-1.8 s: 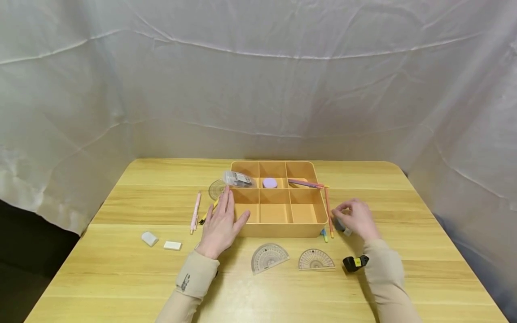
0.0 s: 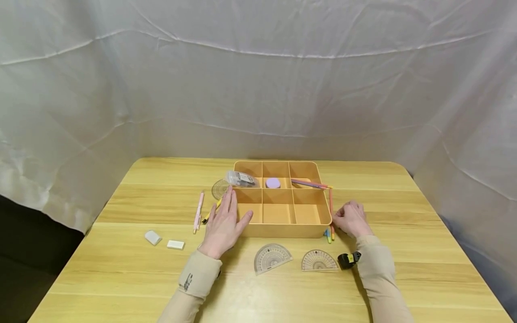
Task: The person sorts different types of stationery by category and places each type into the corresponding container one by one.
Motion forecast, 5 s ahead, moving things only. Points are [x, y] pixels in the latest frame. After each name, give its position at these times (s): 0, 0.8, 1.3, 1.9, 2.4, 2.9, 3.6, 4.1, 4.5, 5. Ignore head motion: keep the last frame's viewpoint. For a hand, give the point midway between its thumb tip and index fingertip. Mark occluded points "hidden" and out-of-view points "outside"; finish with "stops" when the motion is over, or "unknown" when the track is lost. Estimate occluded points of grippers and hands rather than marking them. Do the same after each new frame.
coral red pencil with yellow cap: [331, 213] [332, 210] [340, 204] [356, 193] [361, 178] [352, 169] [340, 181] [331, 181] [325, 182] [319, 184]
right hand: [337, 221] [336, 215] [341, 208] [353, 195] [360, 187] [362, 182] [349, 184] [343, 185] unknown

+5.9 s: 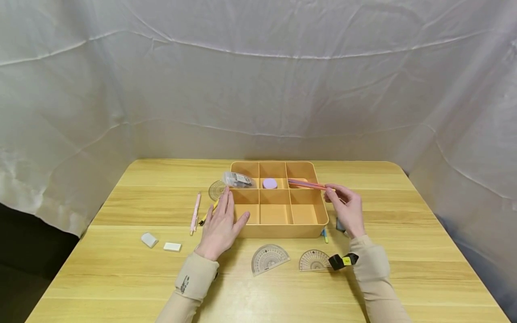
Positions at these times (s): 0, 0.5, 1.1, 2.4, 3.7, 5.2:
blue pencil with yellow-green cap: [326, 237] [326, 237] [326, 237] [328, 236] [331, 207] [332, 157]
right hand: [328, 188] [333, 185] [329, 230] [328, 232] [334, 222] [344, 173]

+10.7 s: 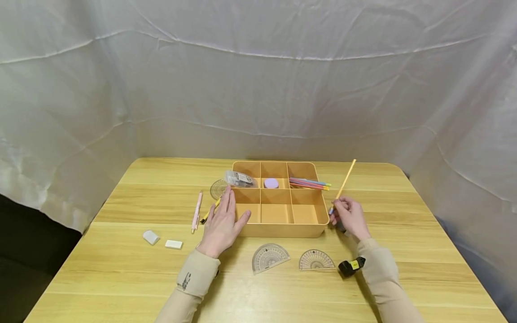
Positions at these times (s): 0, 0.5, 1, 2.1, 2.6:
yellow pencil with pale blue cap: [343, 186] [339, 174] [333, 180] [319, 178] [315, 179]
right hand: [334, 202] [339, 193] [347, 188] [334, 175] [329, 177]

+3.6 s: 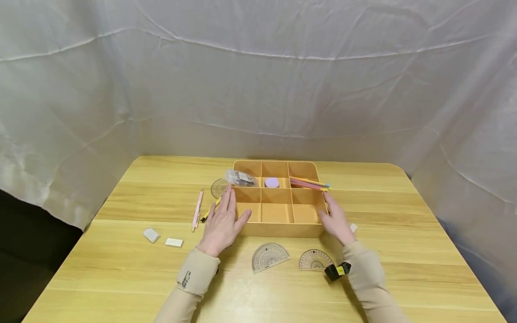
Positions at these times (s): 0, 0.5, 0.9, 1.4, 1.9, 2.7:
left hand: [242, 199] [230, 193] [202, 186] [210, 204] [213, 208] [211, 210]

